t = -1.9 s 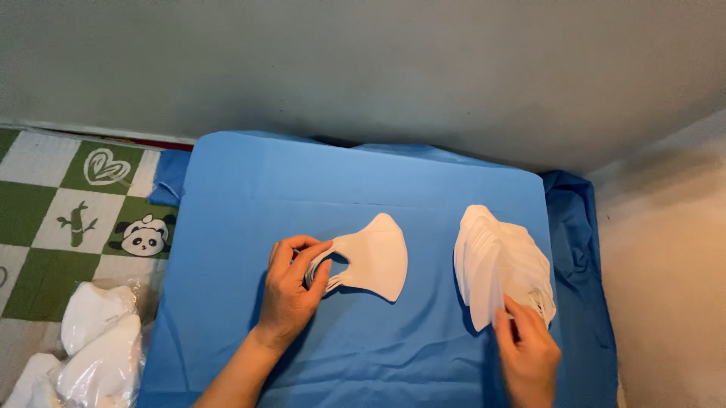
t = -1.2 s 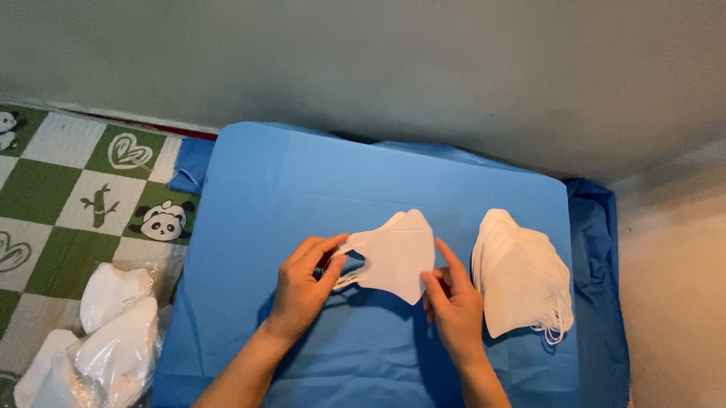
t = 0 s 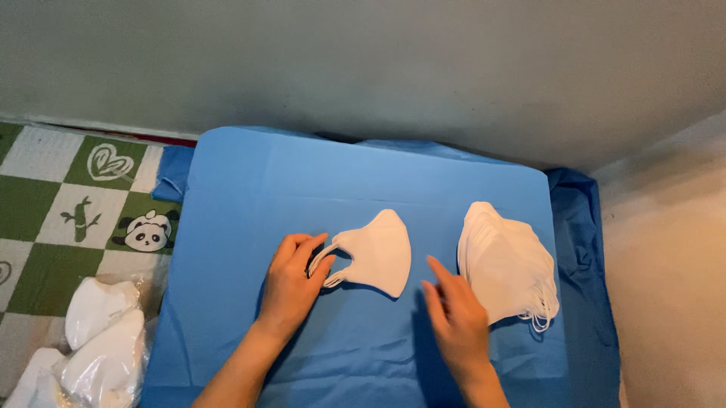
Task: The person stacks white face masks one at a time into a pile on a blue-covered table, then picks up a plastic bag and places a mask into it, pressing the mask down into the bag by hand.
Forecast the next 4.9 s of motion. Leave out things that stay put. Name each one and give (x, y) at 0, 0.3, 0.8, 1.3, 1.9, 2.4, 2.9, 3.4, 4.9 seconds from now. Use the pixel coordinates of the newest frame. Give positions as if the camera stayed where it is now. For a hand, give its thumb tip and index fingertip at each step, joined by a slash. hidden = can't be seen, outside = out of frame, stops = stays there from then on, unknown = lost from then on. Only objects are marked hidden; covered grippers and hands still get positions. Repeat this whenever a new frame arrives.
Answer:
white face mask: (505, 279) (505, 279) (510, 275) (520, 309) (376, 264) (371, 255) (372, 257) (374, 246) (374, 246)
white face mask: hidden hidden hidden (505, 275) (505, 275) (505, 275) (505, 275) (505, 275) (391, 277)
left hand: (328, 259)/(322, 236) (332, 261)/(325, 237) (329, 261)/(322, 235) (341, 270)/(340, 242) (331, 266)/(334, 246) (325, 259)/(329, 241) (329, 264)/(332, 243) (330, 262)/(326, 238) (335, 270)/(344, 258)
right hand: (426, 288)/(431, 260) (462, 301)/(505, 269) (472, 304)/(501, 272) (537, 348)/(542, 323) (415, 274)/(423, 243) (403, 267)/(406, 241) (405, 270)/(409, 248) (472, 302)/(499, 274) (427, 292)/(432, 261)

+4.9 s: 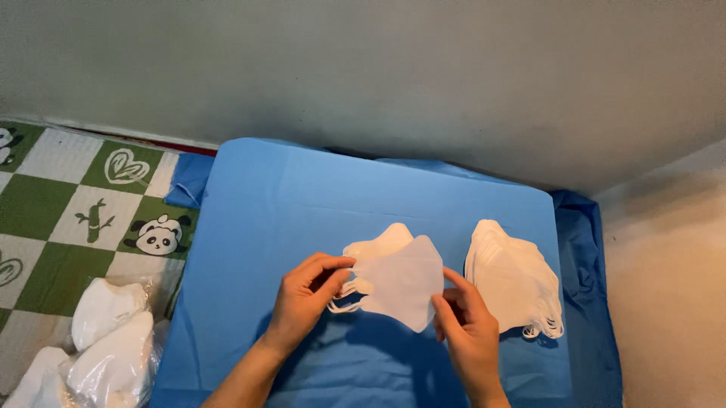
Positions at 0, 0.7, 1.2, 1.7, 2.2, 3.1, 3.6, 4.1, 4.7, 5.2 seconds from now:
white face mask: (403, 283) (383, 263) (385, 262) (392, 258) (392, 258) (392, 258) hidden hidden hidden hidden
white face mask: (516, 286) (516, 286) (516, 286) (516, 286) (512, 286) (413, 300) (391, 263) (384, 264) (390, 264) (390, 264)
left hand: (345, 277)/(354, 265) (336, 264)/(341, 252) (337, 272)/(342, 251) (340, 271)/(337, 247) (338, 272)/(334, 248) (368, 307)/(361, 245) (341, 266)/(344, 245) (338, 271)/(344, 250) (341, 270)/(335, 241) (344, 274)/(343, 247)
right hand: (435, 302)/(439, 271) (410, 279)/(412, 254) (414, 281)/(413, 256) (474, 313)/(504, 286) (481, 319)/(498, 294) (449, 330)/(447, 303) (418, 280)/(428, 252) (411, 283)/(411, 259) (467, 307)/(485, 280) (483, 318)/(503, 292)

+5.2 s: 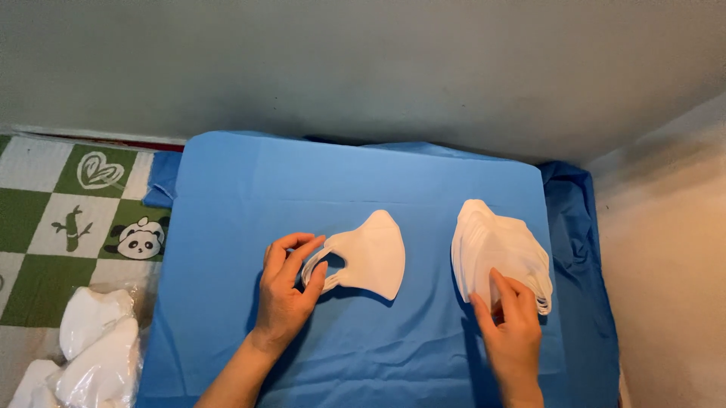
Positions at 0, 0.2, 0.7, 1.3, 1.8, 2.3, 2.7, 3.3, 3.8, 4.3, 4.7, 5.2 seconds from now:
white face mask: (503, 266) (503, 277) (384, 270) (369, 254) (367, 256) (370, 260) (370, 260) (370, 260) (370, 260) hidden hidden hidden
white face mask: hidden hidden (500, 264) (500, 264) (500, 264) (500, 264) (503, 267) (519, 279) (373, 268) (364, 253) stops
left hand: (324, 267)/(322, 241) (325, 270)/(322, 243) (337, 287)/(336, 248) (320, 267)/(323, 242) (321, 271)/(318, 243) (319, 268)/(315, 242) (318, 270)/(314, 243) (319, 271)/(317, 245) (327, 284)/(324, 244) (313, 263)/(315, 244) (315, 269)/(319, 244) (321, 269)/(313, 240)
right hand: (473, 301)/(491, 273) (510, 308)/(513, 288) (419, 293)/(425, 256) (400, 270)/(406, 242) (398, 275)/(401, 251) (465, 294)/(489, 268) (476, 303)/(488, 279) (538, 313)/(538, 289) (412, 292)/(411, 262) (397, 266)/(401, 239) (397, 270)/(393, 248) (429, 278)/(434, 253)

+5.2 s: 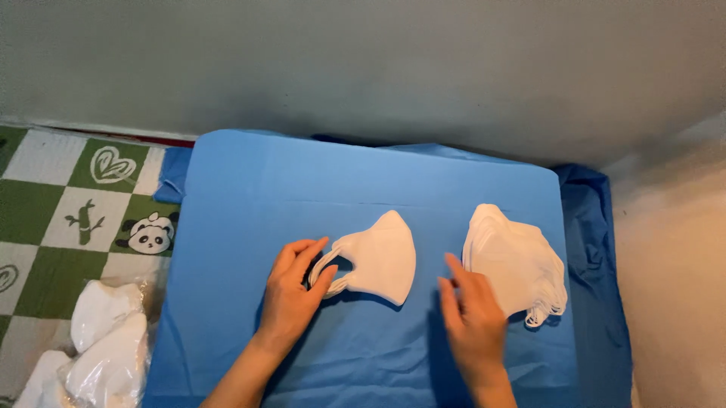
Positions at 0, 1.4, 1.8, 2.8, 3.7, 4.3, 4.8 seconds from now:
white face mask: (514, 269) (382, 263) (373, 261) (378, 254) (378, 254) hidden hidden
white face mask: hidden (514, 270) (514, 270) (514, 270) (423, 297) (378, 258) (375, 259)
left hand: (333, 272)/(325, 242) (329, 272)/(327, 243) (330, 272)/(333, 247) (329, 273)/(323, 242) (344, 328)/(347, 247) (326, 268)/(332, 250) (322, 270)/(331, 247)
right hand: (442, 285)/(448, 260) (418, 275)/(426, 243) (407, 273)/(411, 247) (470, 301)/(503, 270) (459, 342)/(468, 306) (409, 272)/(412, 247) (406, 277)/(402, 253)

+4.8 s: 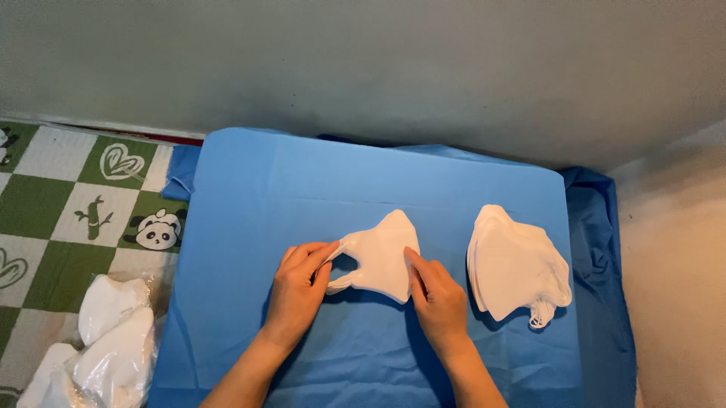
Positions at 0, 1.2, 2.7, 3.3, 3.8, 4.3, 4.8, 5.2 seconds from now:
white face mask: (517, 266) (517, 264) (384, 251) (385, 254) (394, 249) (394, 249) (394, 249) hidden
white face mask: hidden hidden (518, 265) (518, 265) (518, 265) (507, 274) (415, 298) (391, 253)
left hand: (329, 266)/(338, 244) (336, 268)/(331, 239) (334, 264)/(338, 241) (334, 268)/(335, 241) (335, 269)/(332, 241) (334, 269)/(331, 241) (358, 303)/(342, 231) (333, 263)/(336, 240)
right hand: (411, 275)/(408, 250) (487, 301)/(500, 280) (417, 272)/(418, 245) (415, 281)/(411, 253) (477, 290)/(504, 263) (515, 293)/(519, 274) (452, 331)/(472, 292) (423, 266)/(430, 236)

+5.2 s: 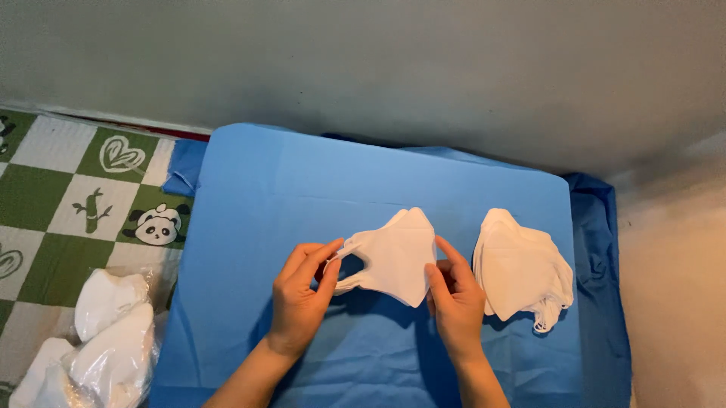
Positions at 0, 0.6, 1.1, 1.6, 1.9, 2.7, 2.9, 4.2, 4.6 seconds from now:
white face mask: (521, 267) (521, 267) (521, 267) (521, 267) (521, 267) (518, 272) (545, 283) (386, 259) (386, 258)
right hand: (428, 270)/(435, 241) (418, 277)/(413, 250) (417, 275)/(413, 250) (417, 277)/(413, 250) (468, 292)/(482, 263) (525, 292)/(530, 278) (559, 318)/(564, 298) (418, 273)/(410, 249) (420, 278)/(414, 249)

